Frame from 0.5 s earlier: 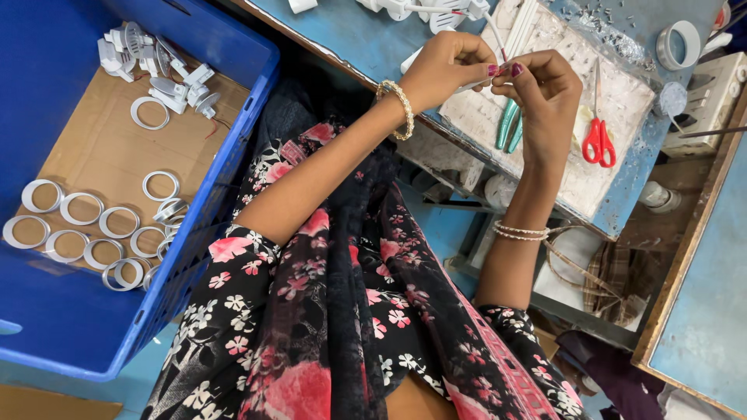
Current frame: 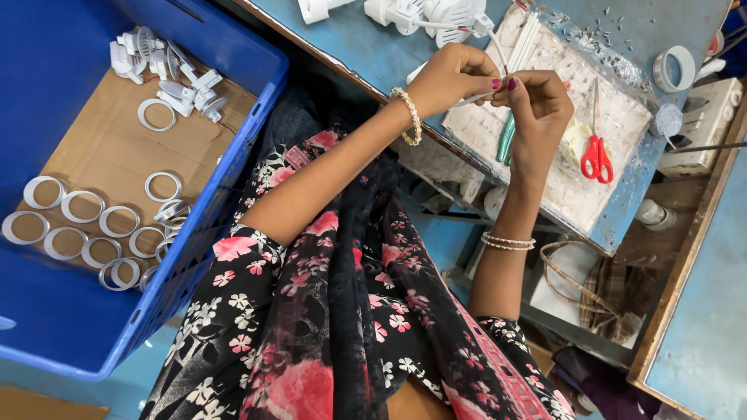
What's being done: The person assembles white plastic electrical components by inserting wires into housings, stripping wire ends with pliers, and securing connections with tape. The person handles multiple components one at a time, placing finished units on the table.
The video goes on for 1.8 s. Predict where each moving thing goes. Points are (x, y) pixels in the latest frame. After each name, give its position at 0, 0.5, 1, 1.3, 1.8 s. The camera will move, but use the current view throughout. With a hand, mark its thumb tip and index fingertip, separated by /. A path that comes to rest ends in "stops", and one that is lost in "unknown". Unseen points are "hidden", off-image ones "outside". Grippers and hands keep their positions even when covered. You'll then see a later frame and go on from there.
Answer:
green-handled wire stripping pliers: (509, 128) (509, 128) (509, 128) (509, 128) (549, 141)
white plastic component with wire: (444, 90) (437, 86) (452, 76) (461, 76) (465, 82)
left hand: (498, 85)/(495, 88) (500, 104)/(502, 102) (497, 116)/(498, 112) (497, 115)/(496, 116) (493, 116)/(491, 122)
right hand: (514, 81)/(513, 80) (518, 93)/(517, 93) (527, 107)/(517, 109) (514, 123)/(548, 124) (560, 155)/(540, 127)

